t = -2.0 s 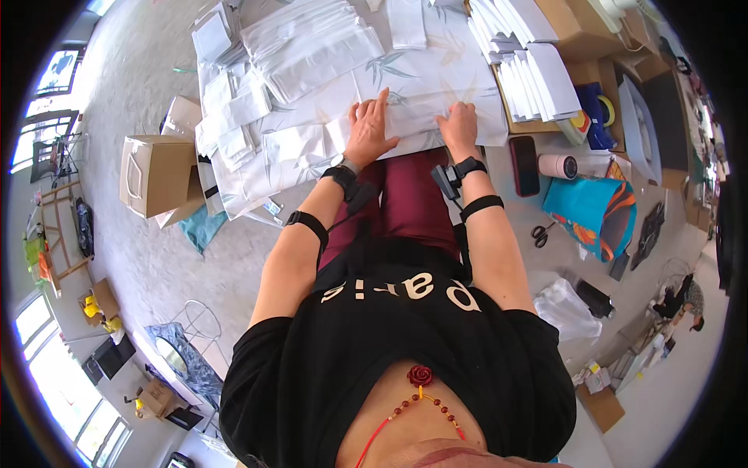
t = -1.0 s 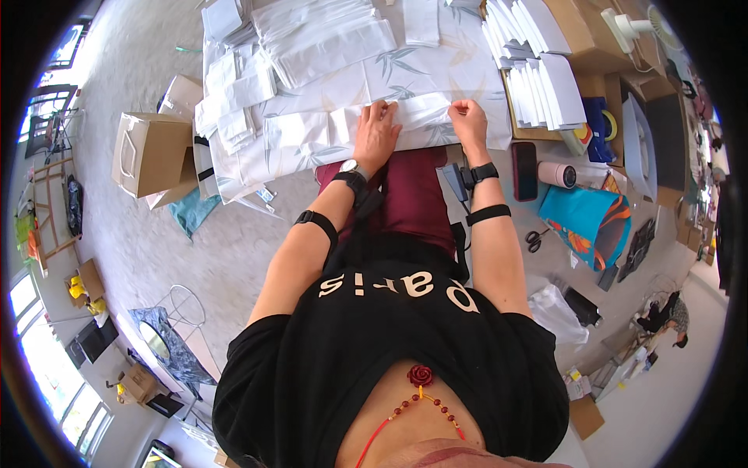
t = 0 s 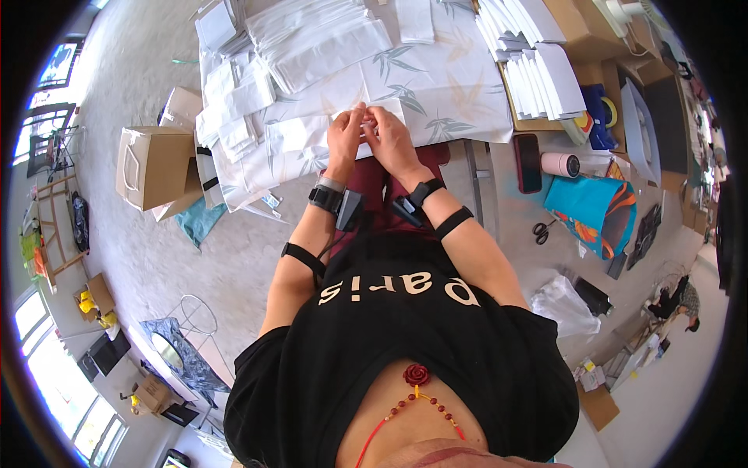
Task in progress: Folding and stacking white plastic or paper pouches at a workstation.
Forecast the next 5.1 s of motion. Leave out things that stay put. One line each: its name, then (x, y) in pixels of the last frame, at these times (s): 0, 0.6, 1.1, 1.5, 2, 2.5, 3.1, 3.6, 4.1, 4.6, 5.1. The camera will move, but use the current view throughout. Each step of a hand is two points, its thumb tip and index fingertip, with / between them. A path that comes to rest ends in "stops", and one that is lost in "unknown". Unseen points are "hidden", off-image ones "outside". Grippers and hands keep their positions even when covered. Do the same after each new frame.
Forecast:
long white plastic pouch strip: (332, 129) (342, 124) (340, 125) (340, 126) (335, 128) (327, 127) (330, 103) (382, 102) (390, 117) stops
left hand: (358, 105)/(367, 115) (353, 122)/(346, 125) (355, 122)/(345, 125) (353, 127)/(342, 124) (290, 139)/(266, 144) (264, 135)/(259, 140) (349, 121)/(291, 105) (337, 142)/(327, 131) stops
right hand: (366, 126)/(366, 112) (403, 113)/(403, 104) (397, 116)/(394, 105) (398, 130)/(391, 108) (398, 131)/(391, 106) (401, 129)/(397, 102) (340, 84)/(344, 80) (431, 72)/(430, 67) (444, 102)/(442, 102) (444, 103)/(445, 105) (443, 104)/(449, 98)

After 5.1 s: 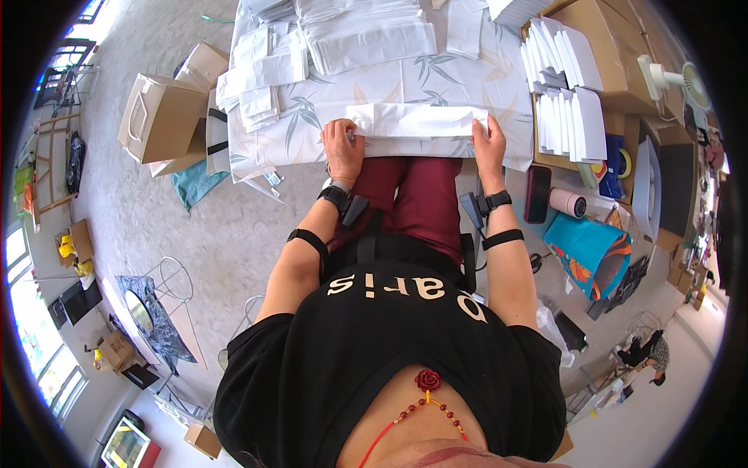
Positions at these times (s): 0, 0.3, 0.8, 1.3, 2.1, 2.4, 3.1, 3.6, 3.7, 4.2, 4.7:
left hand: (355, 133)/(352, 126) (356, 133)/(353, 126) (356, 134)/(353, 127) (356, 134)/(354, 126) (356, 134)/(353, 127) (356, 133)/(354, 126) (344, 121)/(340, 122) (365, 117)/(359, 123) (368, 118)/(363, 120) (390, 120)/(380, 118) (391, 117)/(383, 109)
right hand: (473, 121)/(478, 116) (471, 124)/(480, 119) (468, 124)/(482, 118) (472, 117)/(480, 113) (396, 122)/(396, 112) (382, 123)/(380, 114) (378, 129)/(375, 110) (376, 131)/(373, 109) (377, 131)/(374, 109) (390, 125)/(390, 99) (422, 119)/(430, 105)

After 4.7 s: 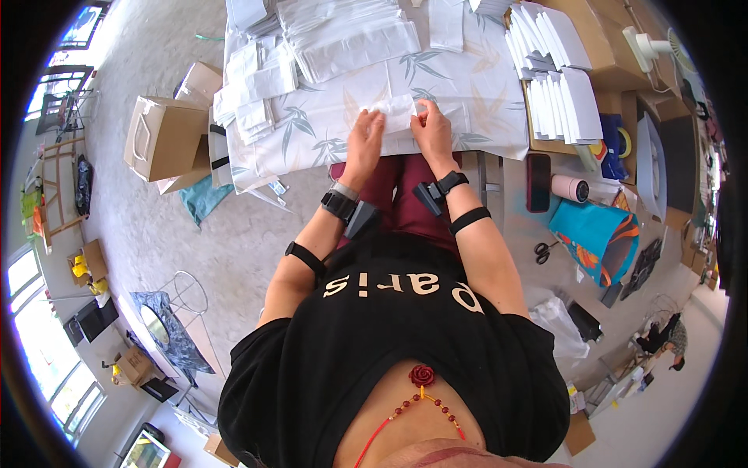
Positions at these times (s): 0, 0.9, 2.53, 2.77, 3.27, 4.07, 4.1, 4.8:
long white plastic pouch strip: (401, 115) (407, 119) (422, 118) (414, 116) (388, 117) (400, 115) stops
left hand: (381, 118)/(373, 112) (403, 139)/(391, 106) (418, 130)/(418, 103) (416, 122)/(406, 98) (370, 112)/(371, 115) (380, 109)/(377, 110) (382, 108)/(379, 109) (374, 112)/(369, 113)
right hand: (412, 117)/(419, 103) (418, 124)/(425, 109) (464, 112)/(470, 109) (439, 107)/(447, 99) (392, 130)/(396, 115) (406, 132)/(426, 100) (406, 135)/(428, 102) (416, 130)/(430, 107)

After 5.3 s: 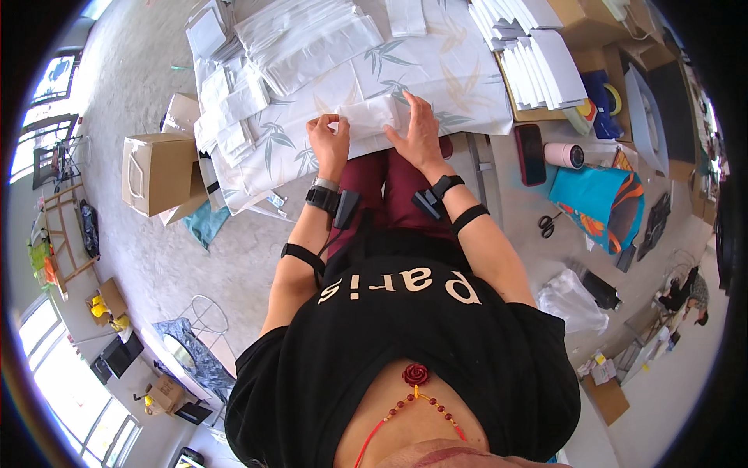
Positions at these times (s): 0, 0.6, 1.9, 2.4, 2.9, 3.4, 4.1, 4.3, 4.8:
left hand: (343, 119)/(336, 120) (346, 118)/(340, 119) (369, 142)/(355, 110) (381, 146)/(367, 111) (381, 145)/(366, 110) unknown
right hand: (388, 127)/(407, 93) (393, 115)/(391, 100) (378, 134)/(375, 105) (381, 138)/(384, 103) (382, 137)/(384, 102) (472, 104)/(501, 68) (531, 98)/(595, 113) (526, 101)/(577, 111) (522, 97)/(557, 92)

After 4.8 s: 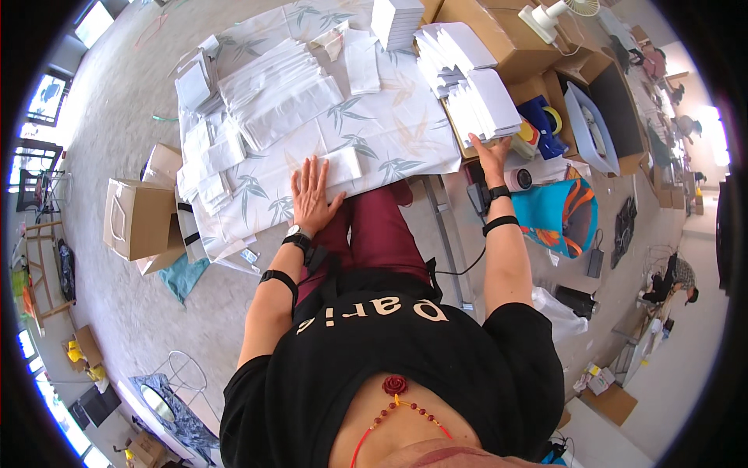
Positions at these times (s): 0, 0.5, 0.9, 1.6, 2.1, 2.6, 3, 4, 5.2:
stack of flat white card sleeves: (483, 106) (486, 111) (454, 121) stops
single white card sleeve with brown flap: hidden hidden hidden hidden hidden hidden hidden (366, 128) (259, 201)
left hand: (343, 193)/(325, 160) (344, 193)/(326, 160) (345, 193)/(326, 160) (345, 193)/(327, 159) (313, 173)/(293, 165) (321, 173)/(302, 170) (322, 171)/(296, 166) (352, 177)/(314, 138) (259, 223)/(240, 187)
right hand: (469, 136)/(501, 126) (471, 140)/(505, 136) (423, 160)/(457, 154) (426, 168)/(457, 166) (356, 163)/(359, 159) (353, 163)/(364, 155) (387, 135)/(402, 112) (362, 130)/(380, 85) (339, 160)/(345, 156)

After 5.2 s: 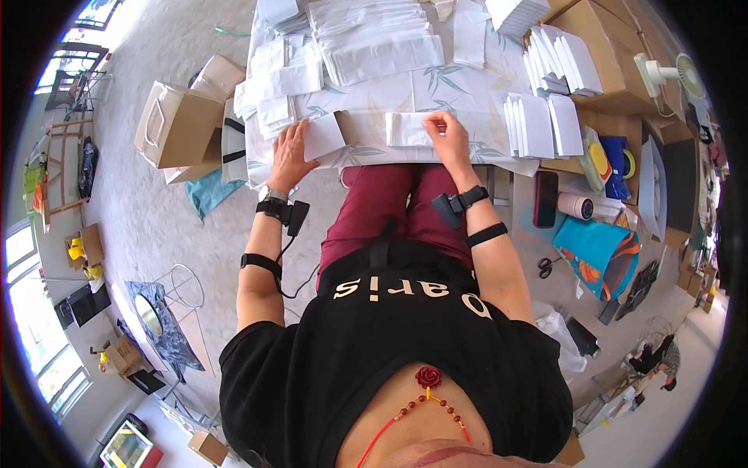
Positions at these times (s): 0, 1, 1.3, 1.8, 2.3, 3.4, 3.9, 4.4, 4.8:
long white plastic pouch strip: (414, 129) (414, 122) (418, 126) (409, 112) (404, 116) (371, 127) (369, 123) (368, 128) (366, 134)
left hand: (316, 161)/(306, 118) (399, 129)/(384, 123) (406, 129)/(397, 120) (392, 120)/(394, 116) (389, 123)/(393, 114) (344, 110)/(347, 120) (335, 149)/(312, 110) (338, 153)/(323, 117) (339, 155)/(337, 118)
right hand: (422, 122)/(429, 120) (424, 133)/(447, 127) (424, 134)/(447, 120) (425, 117)/(428, 115) (424, 122)/(426, 112) (386, 132)/(381, 124) (387, 126)/(384, 121) (385, 132)/(390, 126) (384, 135)/(387, 128)

